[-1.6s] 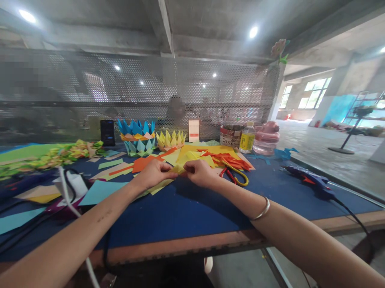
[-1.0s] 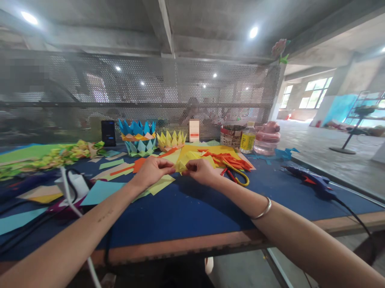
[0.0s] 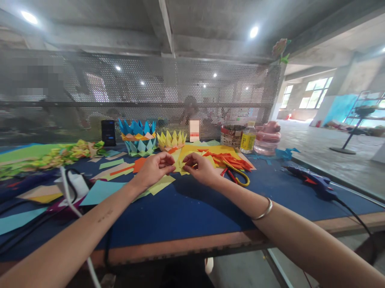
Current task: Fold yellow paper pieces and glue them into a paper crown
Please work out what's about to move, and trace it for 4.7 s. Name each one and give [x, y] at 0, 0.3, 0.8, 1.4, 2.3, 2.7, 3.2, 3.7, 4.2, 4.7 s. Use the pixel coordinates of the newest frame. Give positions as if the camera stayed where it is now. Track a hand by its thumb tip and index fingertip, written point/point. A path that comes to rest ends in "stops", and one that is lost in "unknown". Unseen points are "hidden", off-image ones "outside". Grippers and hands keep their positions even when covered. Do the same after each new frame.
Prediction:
small folded yellow paper piece: [179, 163] [179, 163] [179, 166] [177, 166] [177, 165] [179, 166] [178, 167] [179, 170] stops
left hand: [181, 169]/[173, 163] [180, 168]/[175, 162] [179, 168]/[176, 166] [177, 168]/[175, 164] [180, 168]/[174, 164] [180, 169]/[175, 164] [181, 172]/[181, 159] [183, 171]/[175, 173] stops
right hand: [184, 167]/[184, 162] [184, 167]/[184, 164] [185, 168]/[183, 165] [184, 166]/[179, 167] [180, 164]/[181, 164] [178, 168]/[186, 172] [179, 171]/[186, 173] [178, 171]/[186, 174] [179, 172]/[185, 175] [177, 174]/[179, 177]

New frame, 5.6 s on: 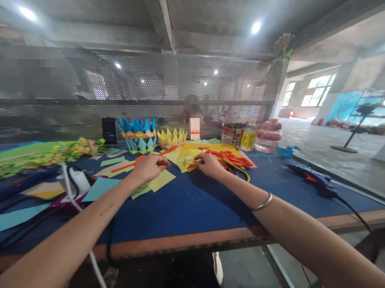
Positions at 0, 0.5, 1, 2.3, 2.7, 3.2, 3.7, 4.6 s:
pale yellow paper square: [161, 181] [160, 179] [167, 168] [179, 162] [178, 161] [177, 158] [181, 158] [178, 155]
left hand: [169, 167]/[170, 167] [165, 177]/[160, 170] [171, 164]/[167, 163] [179, 167]/[179, 163] [175, 164]/[176, 160] [172, 163]/[170, 158] [180, 160]/[183, 155] [177, 157]/[176, 159]
right hand: [197, 163]/[194, 161] [198, 162]/[198, 158] [198, 160]/[197, 157] [185, 161]/[190, 164] [189, 162]/[187, 159] [186, 166]/[185, 159] [186, 157]/[196, 162] [184, 156]/[189, 162]

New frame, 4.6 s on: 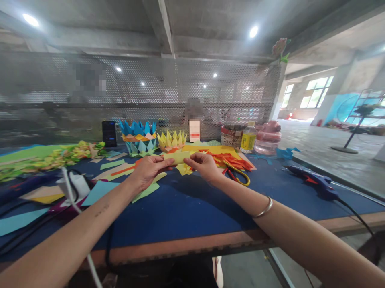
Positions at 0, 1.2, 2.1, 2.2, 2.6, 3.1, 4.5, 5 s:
left hand: [177, 160]/[176, 162] [180, 163]/[176, 152] [179, 162]/[177, 158] [179, 162]/[177, 158] [181, 169]/[180, 166] [181, 171]/[177, 172] [178, 170]/[171, 173] [179, 174]/[173, 176]
right hand: [184, 159]/[189, 165] [185, 158]/[192, 167] [185, 157]/[194, 167] [185, 158]/[194, 167] [183, 161]/[192, 169] [179, 166]/[191, 172] [183, 167]/[187, 170] [181, 172]/[187, 175]

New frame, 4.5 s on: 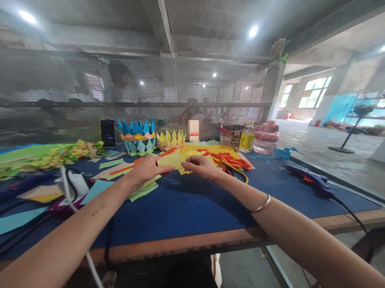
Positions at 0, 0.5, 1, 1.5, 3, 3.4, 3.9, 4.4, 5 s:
pale yellow paper square: [172, 162] [176, 165] [179, 162] [181, 161] [183, 161] [183, 161] [182, 161] [180, 162] [174, 164]
left hand: [177, 169]/[170, 172] [178, 173]/[172, 175] [174, 168]/[168, 174] [174, 168]/[170, 172] [175, 160]/[173, 166] [174, 159]/[172, 166] [174, 159]/[171, 166] [177, 168]/[176, 167] [176, 170]/[178, 166]
right hand: [182, 166]/[186, 169] [180, 171]/[186, 174] [183, 167]/[190, 171] [185, 165]/[190, 169] [187, 165]/[192, 169] [187, 165]/[193, 169] [187, 166]/[194, 169] [185, 167]/[189, 171] [179, 173]/[174, 173]

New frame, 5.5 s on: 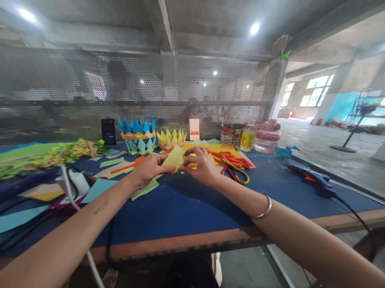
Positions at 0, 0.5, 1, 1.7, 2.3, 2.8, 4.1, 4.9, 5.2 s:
right hand: [179, 169]/[183, 168] [180, 168]/[185, 168] [180, 165]/[190, 152] [178, 166]/[186, 171] [182, 164]/[184, 169] [187, 157]/[187, 165] [182, 162]/[188, 164] [181, 162]/[187, 163] [179, 166]/[184, 162]

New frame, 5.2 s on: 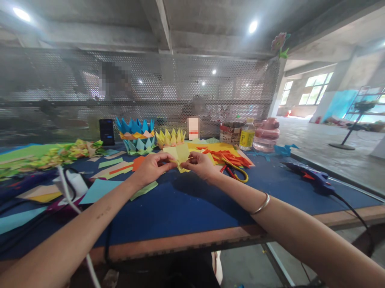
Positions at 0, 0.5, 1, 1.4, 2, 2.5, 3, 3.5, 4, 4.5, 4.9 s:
pale yellow paper square: [177, 154] [177, 155] [178, 154] [173, 151] [171, 139] [174, 141] stops
left hand: [179, 165]/[176, 165] [180, 164]/[173, 161] [180, 161]/[177, 155] [177, 159]/[177, 159] [177, 147]/[173, 147] [178, 150]/[173, 150] [178, 150]/[176, 149] [177, 151]/[176, 149] [178, 149]/[178, 152] [179, 149]/[179, 153] [178, 149]/[181, 153]
right hand: [178, 165]/[183, 161] [177, 169]/[180, 161] [178, 167]/[184, 158] [180, 160]/[188, 143] [179, 144]/[177, 142] [181, 150]/[181, 150] [179, 149]/[180, 152] [178, 149]/[177, 150] [180, 148]/[181, 150] stops

